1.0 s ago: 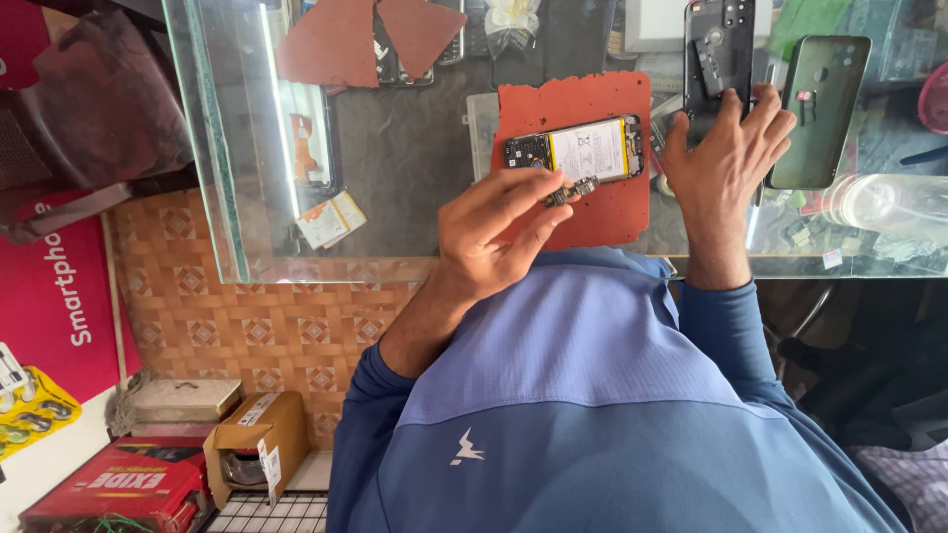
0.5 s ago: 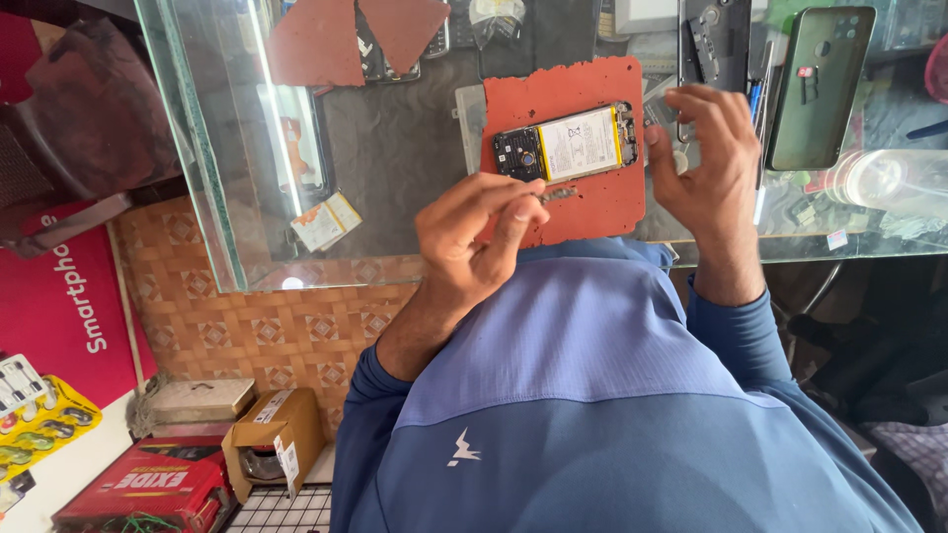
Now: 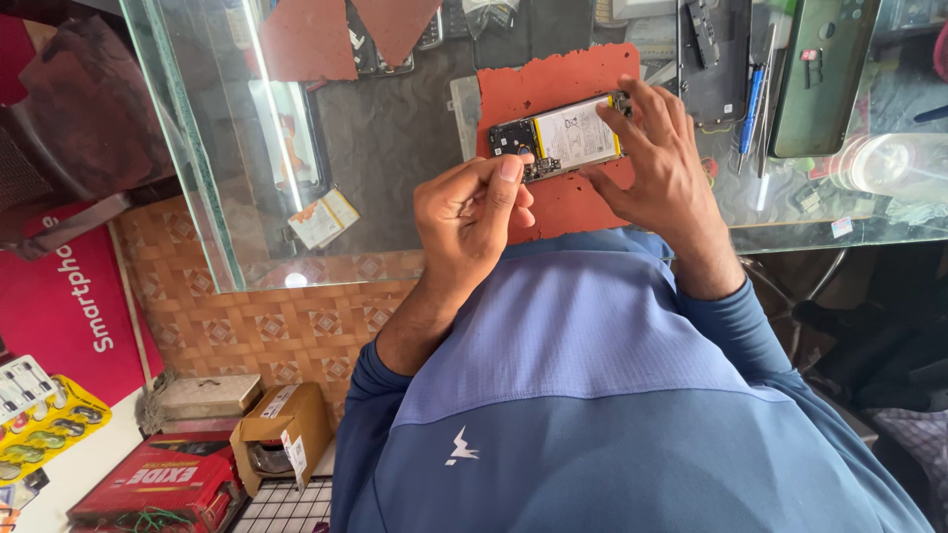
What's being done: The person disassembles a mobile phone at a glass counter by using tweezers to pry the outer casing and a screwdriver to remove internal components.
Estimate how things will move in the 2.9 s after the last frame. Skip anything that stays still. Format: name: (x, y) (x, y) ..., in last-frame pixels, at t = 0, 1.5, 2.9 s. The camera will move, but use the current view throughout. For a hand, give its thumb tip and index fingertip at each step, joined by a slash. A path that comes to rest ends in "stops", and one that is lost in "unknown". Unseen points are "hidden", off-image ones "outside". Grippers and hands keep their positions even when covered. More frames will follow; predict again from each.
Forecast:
small circuit board: (539, 167) (505, 131) (516, 140)
left hand: (515, 165)/(527, 166) (497, 135)/(497, 130) (510, 142)/(516, 135)
right hand: (590, 171)/(602, 111) (585, 182)/(627, 83) (756, 120)/(760, 98)

